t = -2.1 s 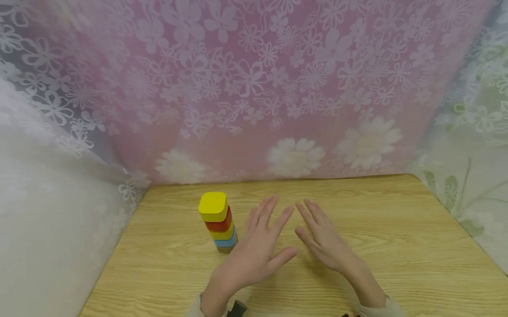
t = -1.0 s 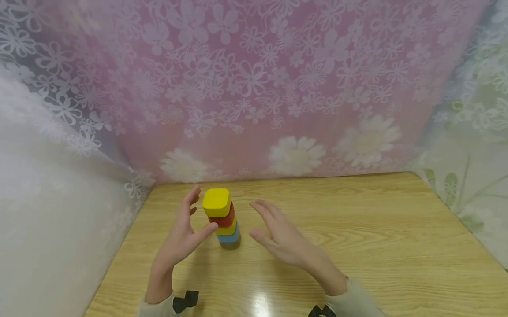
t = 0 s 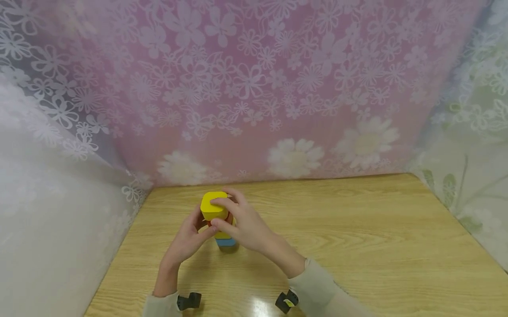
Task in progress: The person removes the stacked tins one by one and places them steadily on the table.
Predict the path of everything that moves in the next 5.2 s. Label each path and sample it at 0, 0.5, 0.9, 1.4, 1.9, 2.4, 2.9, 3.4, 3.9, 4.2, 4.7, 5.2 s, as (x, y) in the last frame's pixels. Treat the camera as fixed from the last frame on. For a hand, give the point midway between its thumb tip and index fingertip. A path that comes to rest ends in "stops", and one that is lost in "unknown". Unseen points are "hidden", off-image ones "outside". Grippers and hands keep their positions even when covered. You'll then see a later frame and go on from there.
yellow square tin: (214, 205) (213, 205) (218, 206) (223, 208) (230, 211) (238, 214) (243, 217) (249, 219) (250, 227) (252, 230) (254, 236) (251, 240)
right hand: (217, 212) (216, 212) (221, 212) (226, 216) (233, 217) (241, 220) (246, 222) (252, 225) (254, 233) (257, 237) (258, 241) (256, 244)

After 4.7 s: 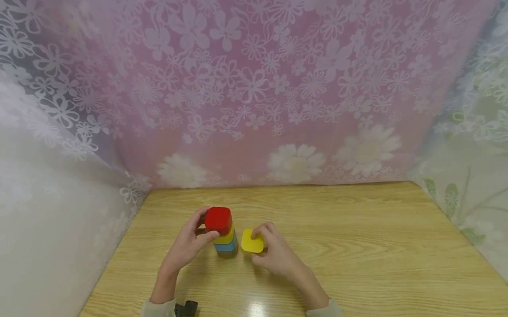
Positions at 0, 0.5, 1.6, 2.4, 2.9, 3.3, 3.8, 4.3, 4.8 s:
right hand: (258, 247) (255, 250) (254, 250) (256, 244) (256, 245) (256, 245) (255, 243) (248, 230) (229, 224)

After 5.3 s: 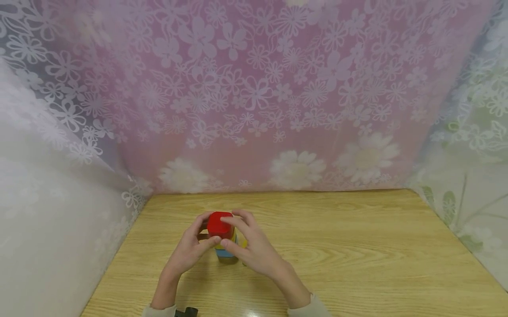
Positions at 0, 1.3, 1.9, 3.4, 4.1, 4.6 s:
red square tin: (221, 225) (222, 225) (226, 225) (256, 236) (269, 232) (274, 236)
right hand: (226, 230) (227, 230) (229, 229) (260, 241) (274, 236) (280, 241)

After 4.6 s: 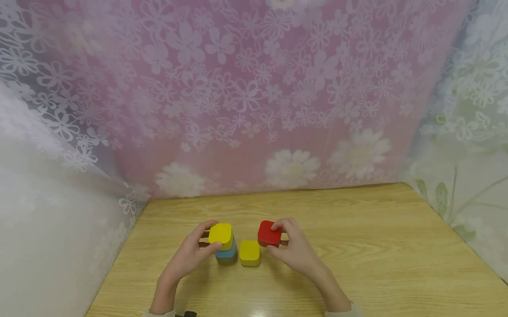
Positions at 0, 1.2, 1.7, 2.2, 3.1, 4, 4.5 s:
red square tin: (270, 234) (273, 248) stops
right hand: (276, 239) (277, 247) (277, 250) (278, 250) (279, 250) (278, 245) (259, 230)

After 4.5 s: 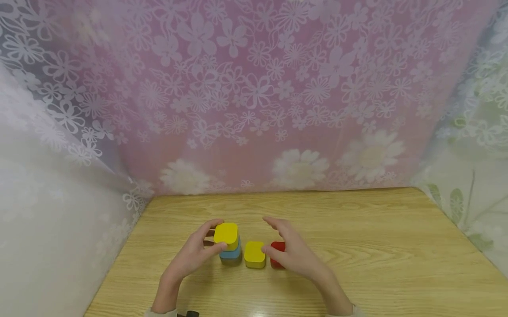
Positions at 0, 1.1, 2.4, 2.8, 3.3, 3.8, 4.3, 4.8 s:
yellow square tin: (227, 236) (227, 236) (226, 236) (227, 236) (230, 237) (239, 237) (259, 235) (279, 231)
left hand: (232, 231) (232, 231) (235, 243) stops
right hand: (267, 232) (235, 243) (232, 242) (232, 243) (234, 243) (244, 242) (264, 239) (284, 235)

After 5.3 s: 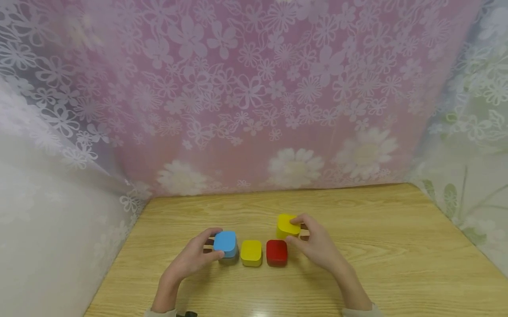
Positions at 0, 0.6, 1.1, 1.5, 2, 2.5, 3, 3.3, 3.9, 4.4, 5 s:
yellow square tin: (289, 226) (301, 230) (304, 243) (304, 249) stops
right hand: (294, 231) (305, 226) (308, 241) (308, 249) (308, 251) (308, 250) (308, 247) (303, 238) (291, 230) (263, 241) (235, 253)

